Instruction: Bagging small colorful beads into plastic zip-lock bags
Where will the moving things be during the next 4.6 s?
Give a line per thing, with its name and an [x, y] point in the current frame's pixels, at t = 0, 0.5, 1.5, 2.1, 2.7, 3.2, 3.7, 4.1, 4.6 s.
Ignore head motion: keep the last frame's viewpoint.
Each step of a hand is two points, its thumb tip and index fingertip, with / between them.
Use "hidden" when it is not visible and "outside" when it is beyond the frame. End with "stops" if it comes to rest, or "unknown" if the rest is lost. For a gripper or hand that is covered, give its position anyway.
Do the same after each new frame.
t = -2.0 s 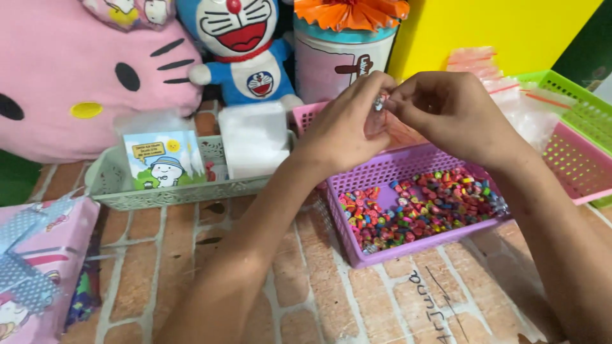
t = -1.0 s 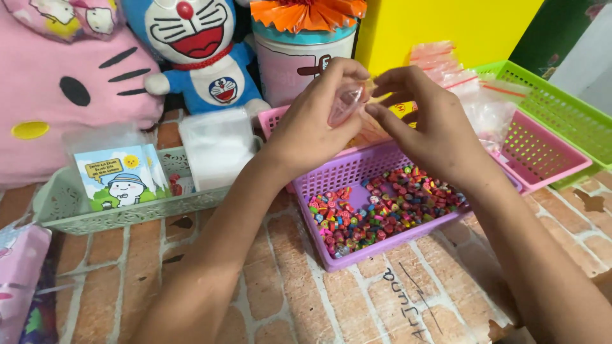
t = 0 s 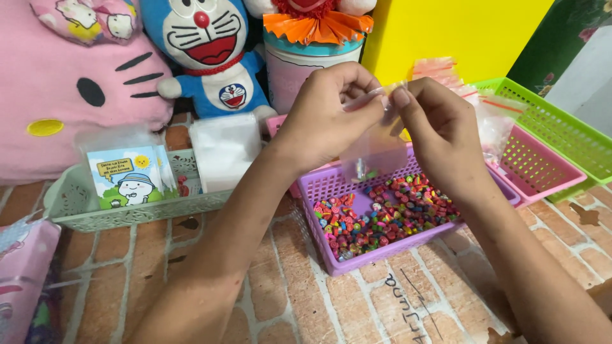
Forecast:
clear zip-lock bag with red seal: [374, 141] [375, 143] [372, 132] [380, 133] [381, 128] [377, 136] [374, 142] [375, 132] [381, 128]
left hand: [384, 99]/[381, 100] [388, 101]/[384, 102] [368, 98]/[364, 100] [370, 105]/[362, 108] [360, 98]/[355, 97] [372, 104]/[369, 105] [373, 109]/[362, 112] [379, 93]/[361, 100] [371, 91]/[360, 97]
right hand: [397, 94]/[390, 113] [398, 96]/[394, 114] [391, 94]/[389, 104] [402, 92]/[399, 103] [405, 91]/[408, 102] [394, 103]/[392, 110] [386, 108]/[385, 118] [396, 99]/[386, 103] [411, 90]/[401, 96]

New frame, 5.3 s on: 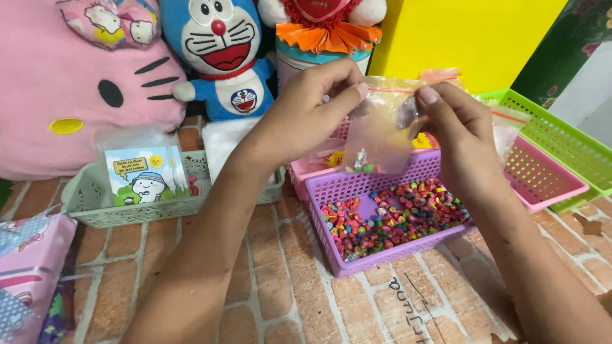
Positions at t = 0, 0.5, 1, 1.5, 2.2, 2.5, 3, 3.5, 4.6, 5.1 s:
clear zip-lock bag with red seal: [382, 127] [385, 121] [450, 148] [517, 125] [524, 138] [517, 151] [511, 154] hidden [519, 153] [519, 153]
pinch of small colorful beads: [362, 165] [356, 168] [438, 191] [499, 164] [508, 177] hidden hidden hidden hidden hidden
left hand: [365, 88]/[359, 102] [375, 72]/[367, 89] [435, 148]/[428, 112] [491, 127]/[486, 116] [527, 142]/[509, 111] [498, 146]/[500, 108] [484, 135]/[485, 112] [439, 130]/[440, 116] [336, 119]/[344, 117] [335, 128]/[331, 129]
right hand: [423, 94]/[411, 114] [409, 108]/[398, 96] [455, 113]/[443, 108] [521, 90]/[512, 86] [532, 111]/[521, 113] [517, 114]/[518, 115] [492, 112]/[489, 110] [444, 131]/[440, 123] [394, 132]/[394, 123] [391, 136]/[393, 124]

